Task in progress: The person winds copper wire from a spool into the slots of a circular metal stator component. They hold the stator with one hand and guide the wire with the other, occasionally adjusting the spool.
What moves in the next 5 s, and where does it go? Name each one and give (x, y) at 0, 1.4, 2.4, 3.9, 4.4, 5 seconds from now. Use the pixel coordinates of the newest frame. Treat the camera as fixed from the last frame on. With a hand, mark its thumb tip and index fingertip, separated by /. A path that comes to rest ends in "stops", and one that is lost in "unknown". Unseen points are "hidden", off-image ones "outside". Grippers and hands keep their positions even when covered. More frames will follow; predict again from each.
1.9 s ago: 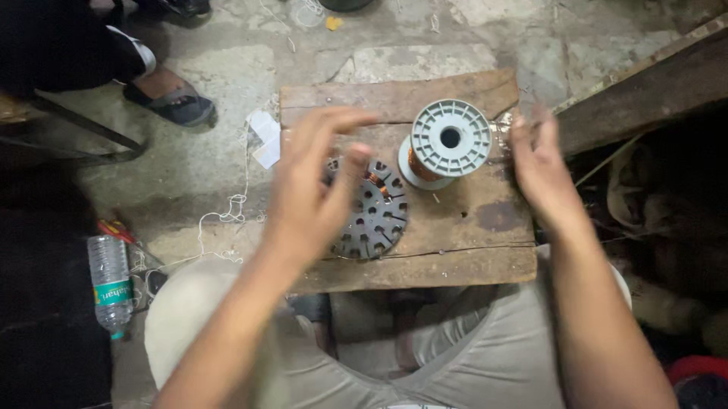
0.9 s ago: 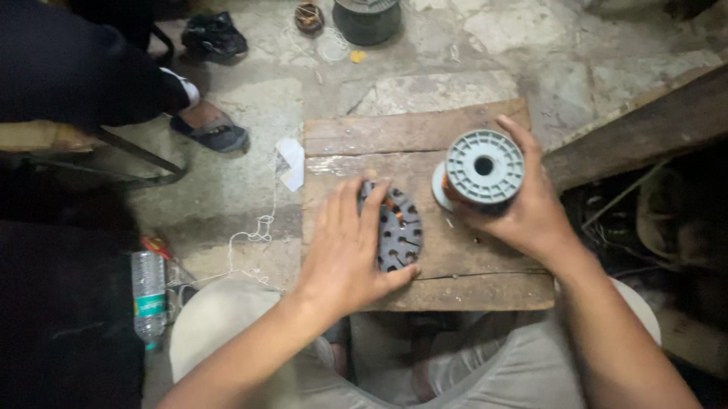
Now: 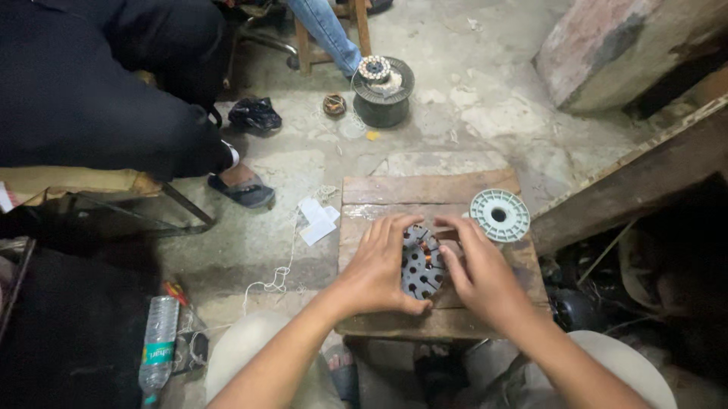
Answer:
left hand: (425, 308)/(417, 218) (429, 310)/(427, 229) (420, 312)/(434, 235) (416, 309)/(431, 250) (420, 303)/(423, 234) (418, 301)/(411, 223)
right hand: (442, 250)/(437, 217) (443, 271)/(429, 246) (441, 276)/(434, 263) (450, 268)/(441, 267) (446, 278)/(443, 275) (454, 277)/(455, 268)

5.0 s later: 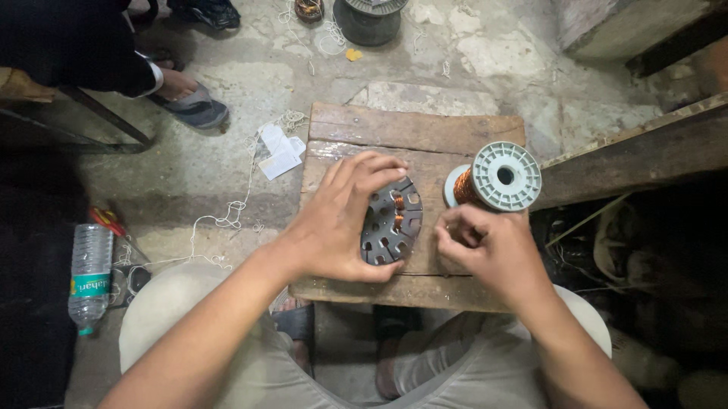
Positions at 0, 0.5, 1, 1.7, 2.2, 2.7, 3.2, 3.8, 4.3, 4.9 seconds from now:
left hand: (396, 264)/(401, 171) (393, 269)/(411, 191) (392, 269)/(405, 182) (396, 273)/(401, 179) (398, 273)/(407, 193) (396, 270)/(398, 175) (395, 271)/(399, 180) (397, 272)/(402, 188) (396, 271)/(394, 175) (395, 273)/(397, 181)
right hand: (439, 236)/(441, 226) (440, 223)/(437, 224) (453, 257)/(449, 256) (424, 255)/(420, 221) (438, 231)/(432, 226) (439, 268)/(442, 265) (429, 260)/(430, 224) (440, 230)/(441, 228) (438, 272)/(447, 267) (421, 260)/(425, 227)

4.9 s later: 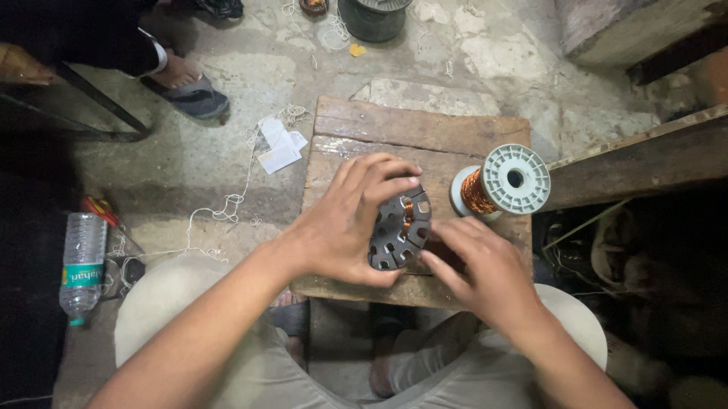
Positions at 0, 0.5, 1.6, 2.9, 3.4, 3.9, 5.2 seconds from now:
left hand: (403, 272)/(412, 179) (401, 273)/(415, 183) (400, 271)/(415, 179) (393, 273)/(428, 188) (389, 273)/(429, 195) (392, 274)/(429, 196) (390, 279)/(430, 208)
right hand: (427, 259)/(432, 227) (439, 236)/(439, 229) (450, 264)/(457, 244) (436, 236)/(428, 226) (437, 227)/(429, 231) (436, 227)/(436, 230) (436, 238)/(429, 234)

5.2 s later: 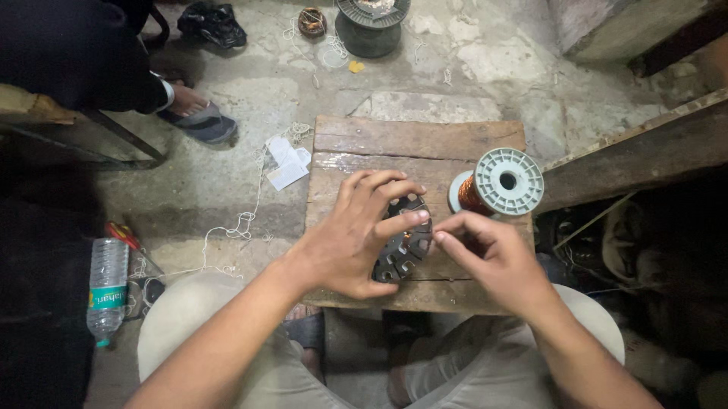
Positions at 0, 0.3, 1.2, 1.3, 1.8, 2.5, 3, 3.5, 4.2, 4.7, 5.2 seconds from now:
left hand: (396, 287)/(427, 216) (392, 286)/(427, 213) (399, 281)/(419, 203) (398, 281)/(419, 204) (398, 278)/(407, 191) (400, 279)/(418, 192) (418, 284)/(431, 192) (422, 272)/(423, 186) (426, 262)/(423, 186) stops
right hand: (439, 244)/(433, 241) (440, 244)/(444, 243) (430, 256)/(430, 240) (440, 239)/(437, 234) (442, 270)/(455, 259) (425, 251)/(429, 243) (426, 249)/(431, 245) (426, 250)/(432, 245) (425, 250)/(431, 251) stops

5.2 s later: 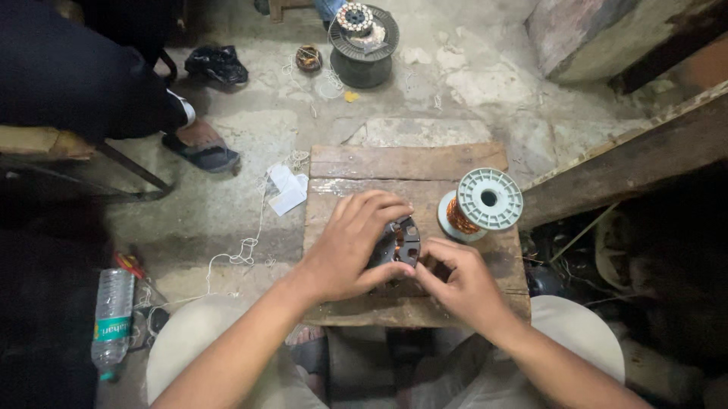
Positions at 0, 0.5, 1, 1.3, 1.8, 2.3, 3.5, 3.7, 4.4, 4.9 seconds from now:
round slotted metal stator: (387, 247) (383, 246) (380, 257) (378, 258) (377, 260) stops
left hand: (409, 274)/(404, 210) (409, 260)/(400, 200) (400, 218)/(398, 213) (400, 225)/(397, 217) (403, 231)/(396, 218) (402, 229)/(396, 220) (396, 220)/(396, 217) (398, 224)/(398, 218) (403, 232)/(399, 223) (407, 233)/(400, 222)
right hand: (414, 269)/(415, 268) (412, 266)/(406, 258) (414, 270)/(411, 261) (421, 257)/(420, 249) (422, 266)/(423, 257) (432, 303)/(439, 295) (432, 300)/(442, 290) (432, 291)/(443, 279) (431, 266)/(434, 265) (429, 269)/(435, 268)

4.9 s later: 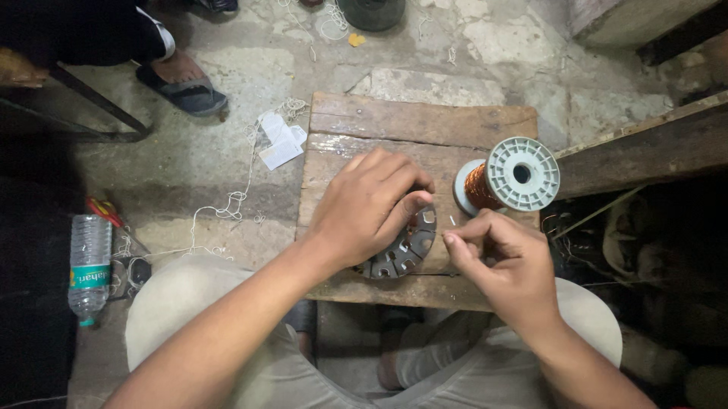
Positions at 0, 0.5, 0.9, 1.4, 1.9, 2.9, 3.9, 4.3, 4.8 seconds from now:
right hand: (446, 240)/(452, 239) (442, 288)/(456, 281) (442, 298)/(449, 294) (446, 294)/(466, 299) (443, 257)/(461, 217) (444, 235)/(451, 232) (455, 262)/(470, 253) (427, 269)/(430, 244) (445, 241)/(450, 236)

